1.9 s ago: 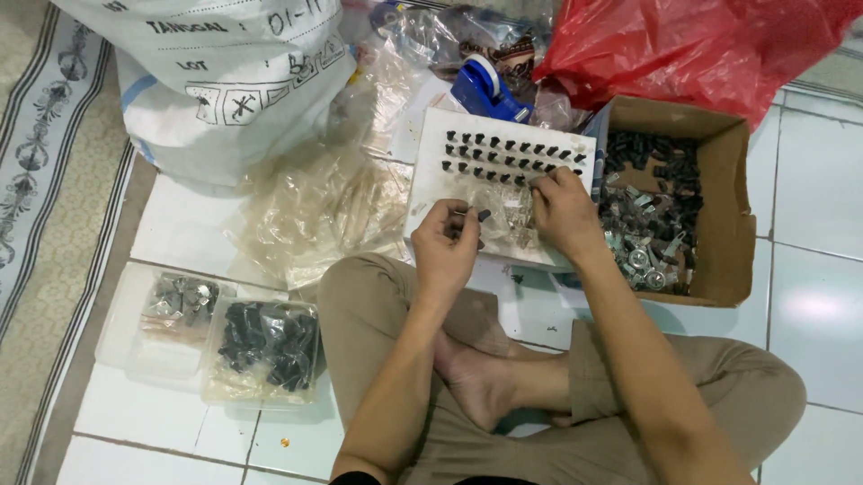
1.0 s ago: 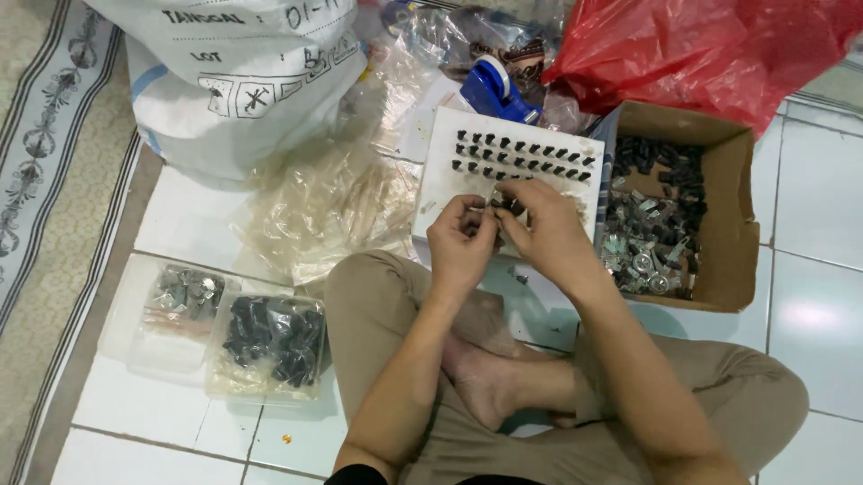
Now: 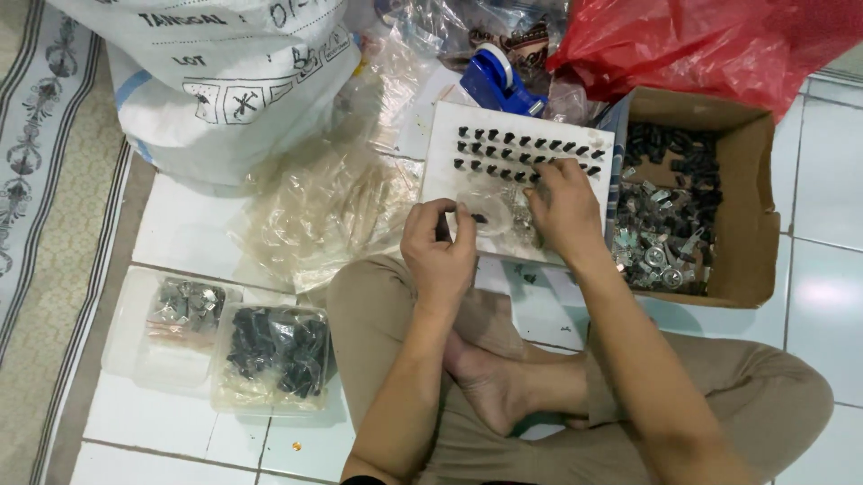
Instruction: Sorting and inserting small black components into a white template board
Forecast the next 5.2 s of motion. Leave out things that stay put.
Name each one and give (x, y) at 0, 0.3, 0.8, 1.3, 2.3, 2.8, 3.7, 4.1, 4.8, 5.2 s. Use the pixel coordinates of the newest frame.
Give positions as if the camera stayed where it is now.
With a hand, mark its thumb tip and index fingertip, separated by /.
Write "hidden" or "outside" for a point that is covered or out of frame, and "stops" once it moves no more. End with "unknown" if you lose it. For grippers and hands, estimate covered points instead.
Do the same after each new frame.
small clear plastic bag: (498, 218) (497, 213) (493, 219) (488, 213) (469, 212) (451, 200) (457, 215) (517, 210) (529, 208) (514, 219)
pair of small black components: (596, 162) (596, 162) (596, 162) (596, 162) (596, 162) (596, 162) (596, 162) (596, 162) (600, 165) (507, 197)
left hand: (459, 207)/(456, 208) (463, 204)/(461, 203) (468, 202)/(469, 203) (435, 199)/(440, 201) (435, 194)/(440, 196) (412, 194)/(417, 194) (423, 188)/(428, 189) (460, 194)/(465, 194) (483, 192)/(485, 191) (483, 192)/(487, 191)
right hand: (527, 192)/(536, 169) (524, 182)/(523, 174) (500, 201)/(497, 191) (520, 187)/(524, 166) (466, 196)/(462, 183) (462, 173)/(457, 152) (450, 198)/(442, 188) (598, 182)/(617, 147) (593, 176)/(595, 158) (513, 203)/(508, 177)

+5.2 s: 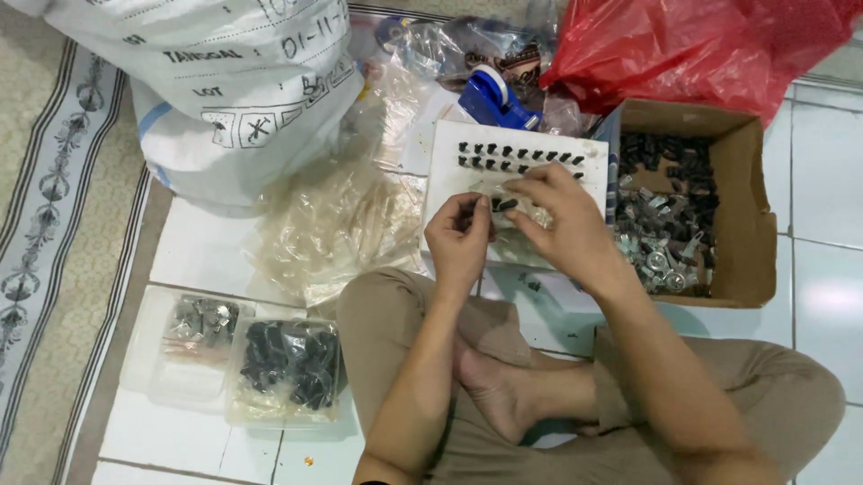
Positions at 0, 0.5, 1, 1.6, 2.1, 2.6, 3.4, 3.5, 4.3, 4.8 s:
small clear plastic bag: (514, 226) (526, 218) (528, 216) (515, 216) (525, 212) (511, 223) (520, 209) (517, 210) (514, 211) (505, 218)
pair of small black components: (565, 162) (565, 162) (565, 162) (565, 162) (573, 164) (498, 212) hidden hidden hidden hidden
pair of small black components: (537, 162) (537, 162) (537, 162) (537, 162) (537, 162) (537, 162) (537, 162) (537, 162) (537, 162) (519, 192)
left hand: (483, 202)/(487, 201) (478, 211)/(475, 200) (484, 208)/(482, 200) (479, 205)/(476, 198) (479, 204)/(478, 197) (483, 203)/(480, 196) (474, 200)/(472, 193) (474, 197)/(473, 192) stops
right hand: (511, 211)/(506, 186) (573, 193)/(588, 160) (584, 171)/(585, 161) (531, 205)/(536, 180) (568, 170)/(566, 155) (503, 219)/(496, 205) (561, 174)/(561, 158) (556, 179)/(558, 160) (539, 188)/(550, 140) (512, 205)/(512, 181)

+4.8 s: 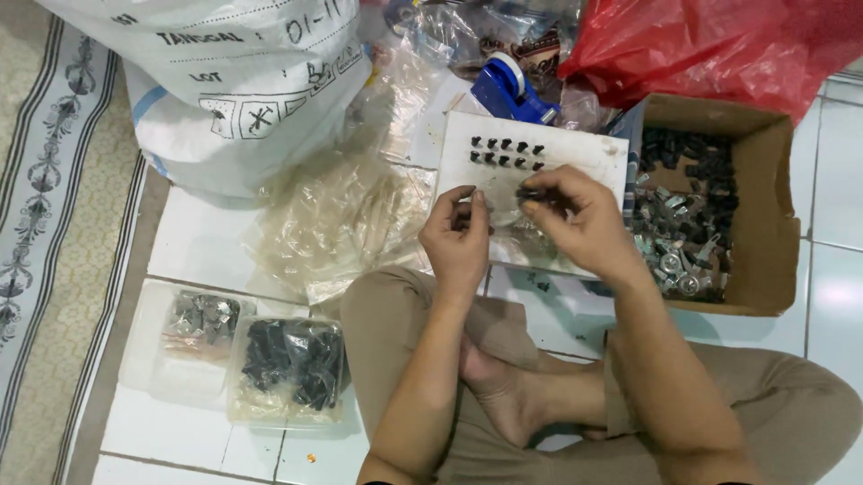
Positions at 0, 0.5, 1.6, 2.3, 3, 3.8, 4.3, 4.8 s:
small clear plastic bag: (515, 221) (524, 214) (514, 218) (510, 221) (510, 215) (503, 224) (498, 212) (503, 219)
pair of small black components: (520, 155) (520, 155) (520, 155) (528, 177) hidden hidden hidden hidden
pair of small black components: (504, 152) (504, 152) (504, 152) (504, 152) (504, 152) (482, 199) hidden hidden
bunch of four small black components: (483, 150) (483, 150) (483, 150) (483, 150) (483, 150) (483, 150) (483, 150) (497, 178)
left hand: (477, 196)/(476, 191) (469, 195)/(470, 191) (462, 194)/(465, 192) (464, 193)/(465, 191) (451, 194)/(454, 191) (457, 191)/(459, 186) (440, 194)/(443, 189) (451, 190)/(453, 188)
right hand: (523, 207)/(525, 183) (559, 184)/(573, 142) (543, 178)/(547, 144) (523, 189)/(525, 163) (508, 179)/(521, 127) (480, 204)/(469, 190) (475, 175)/(484, 119) (491, 193)/(483, 167)

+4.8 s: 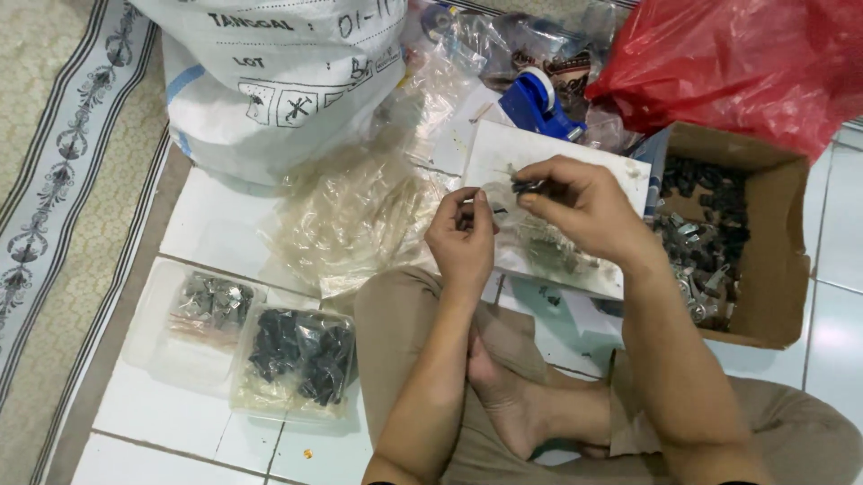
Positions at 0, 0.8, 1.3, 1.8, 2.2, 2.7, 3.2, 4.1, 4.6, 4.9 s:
small clear plastic bag: (529, 229) (521, 228) (528, 233) (604, 191) (554, 204) (557, 205) (555, 204) (556, 209) (563, 210) (565, 208)
bunch of four small black components: (529, 187) (515, 199) hidden hidden hidden hidden hidden hidden hidden hidden
left hand: (480, 196)/(482, 194) (481, 199)/(484, 197) (506, 224)/(515, 225) (586, 177)/(581, 183) (567, 231)/(545, 229) (556, 176)/(529, 145) (549, 249)/(550, 241) (542, 173)/(526, 152) (567, 210)/(577, 166) (568, 209)/(566, 163)
right hand: (521, 202)/(515, 176) (520, 204)/(517, 181) (543, 220)/(534, 206) (618, 169)/(627, 149) (580, 251)/(572, 223) (584, 256)/(583, 222) (576, 254)/(577, 233) (588, 260)/(580, 233) (577, 258)/(564, 239) (577, 262)/(566, 239)

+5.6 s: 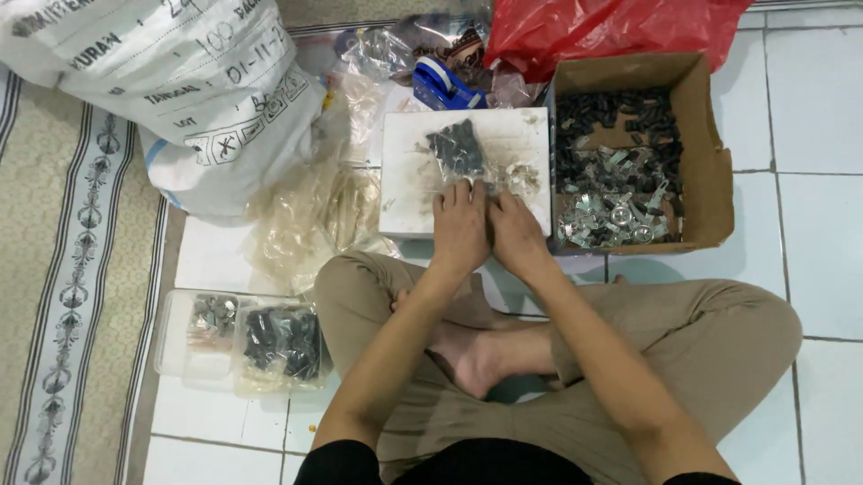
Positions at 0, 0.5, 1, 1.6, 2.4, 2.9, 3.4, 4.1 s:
left hand: (483, 219)/(480, 185) (469, 218)/(477, 187) (464, 218)/(470, 182) (474, 242)/(481, 208) (462, 216)/(461, 203) (460, 198)/(464, 194) (458, 196)/(457, 196) (487, 217)/(477, 185)
right hand: (494, 222)/(484, 211) (490, 225)/(486, 215) (487, 228)/(485, 212) (503, 225)/(488, 220) (496, 210)/(496, 194) (496, 186)/(491, 185) (489, 187)/(489, 182) (489, 176)/(495, 168)

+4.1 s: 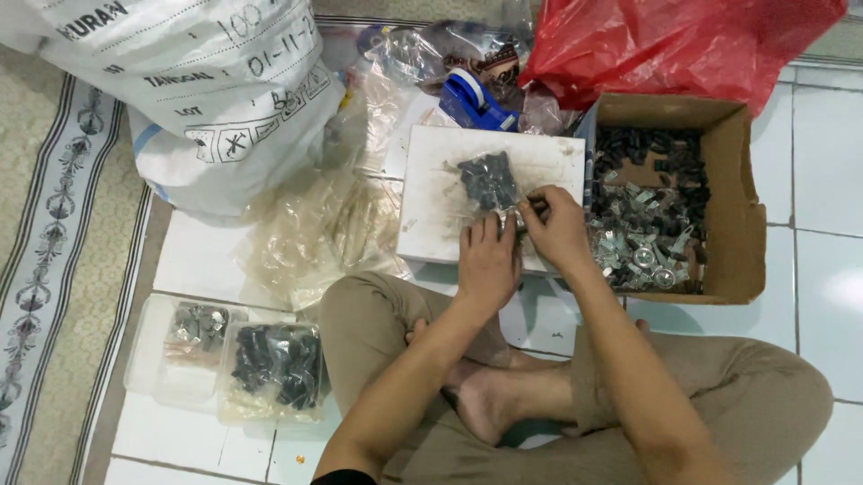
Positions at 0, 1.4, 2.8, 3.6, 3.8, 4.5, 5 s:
small clear plastic bag: (489, 183) (488, 189) (489, 184) (490, 180) (491, 182) (498, 188) (512, 204)
left hand: (518, 251)/(512, 216) (533, 270)/(516, 220) (532, 276)/(514, 230) (516, 266)/(509, 237) (514, 265)/(511, 234) (522, 251)/(506, 225) (485, 197)/(494, 199)
right hand: (522, 207)/(529, 198) (516, 115)/(519, 94) (516, 209)/(531, 172) (510, 206)/(526, 182) (506, 214)/(539, 189) (553, 192)/(570, 191) (524, 224)/(521, 182)

